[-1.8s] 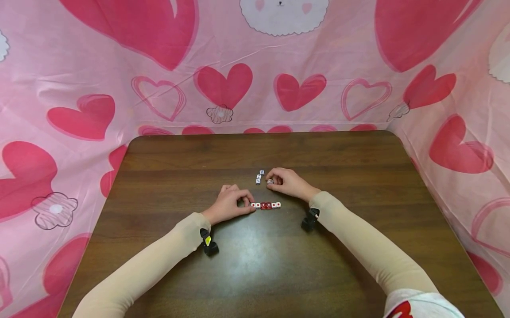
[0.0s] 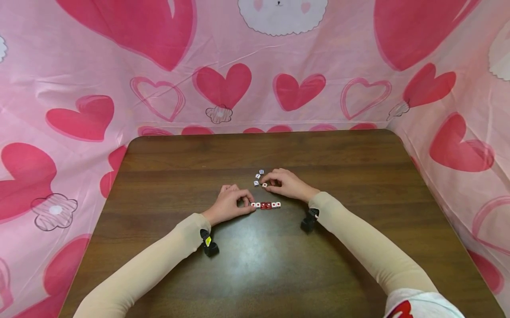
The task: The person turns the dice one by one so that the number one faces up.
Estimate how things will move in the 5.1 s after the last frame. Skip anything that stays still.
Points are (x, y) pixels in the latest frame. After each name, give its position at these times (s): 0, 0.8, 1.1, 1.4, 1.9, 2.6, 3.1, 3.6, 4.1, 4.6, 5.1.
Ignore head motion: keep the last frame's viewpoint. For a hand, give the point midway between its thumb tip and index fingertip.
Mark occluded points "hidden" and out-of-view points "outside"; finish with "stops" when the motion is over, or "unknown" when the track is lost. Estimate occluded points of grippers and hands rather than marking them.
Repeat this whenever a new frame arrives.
small white die: (265, 185) (284, 199) (284, 203) stops
small white die: (256, 183) (256, 183) (256, 183) (256, 183) (256, 183) (255, 184) (255, 185) (250, 194) (248, 204) stops
left hand: (254, 208) (254, 208) (253, 208) (254, 208) (251, 193) (257, 187) (257, 186) (250, 198) (247, 207) stops
right hand: (263, 187) (282, 203) (283, 207) (282, 207) (282, 207) (282, 207) (282, 207) (282, 207) (282, 207) (282, 207) (278, 184)

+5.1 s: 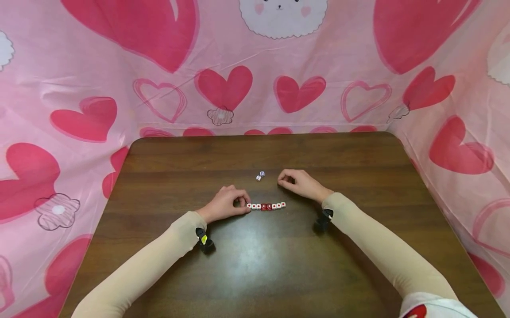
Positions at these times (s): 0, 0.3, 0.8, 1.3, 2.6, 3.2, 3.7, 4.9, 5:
right hand: (279, 185) (268, 174) (260, 174) (261, 176) (265, 182) stops

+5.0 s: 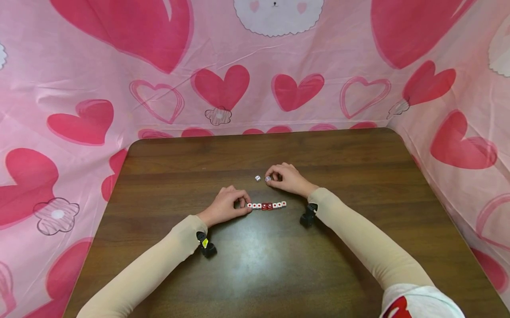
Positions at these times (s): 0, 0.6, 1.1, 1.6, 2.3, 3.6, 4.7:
small white die: (269, 178) (266, 180) (266, 179) (266, 180) (273, 185) (289, 202) (288, 203)
right hand: (266, 181) (265, 181) (264, 182) (265, 182) (272, 189) (290, 205) (289, 207)

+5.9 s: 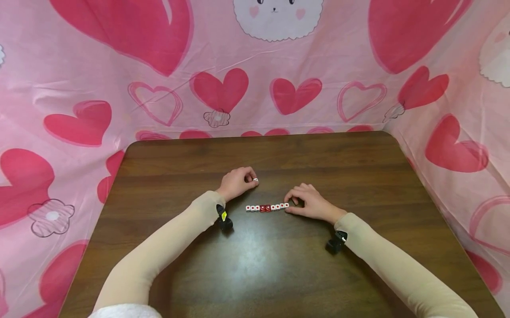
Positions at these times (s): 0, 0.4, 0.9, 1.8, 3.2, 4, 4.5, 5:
small white die: (256, 180) (255, 181) (253, 181) (253, 183) (253, 183) (247, 187) stops
left hand: (257, 182) (256, 183) (256, 184) (256, 185) (255, 187) (254, 189) (247, 191) (248, 190)

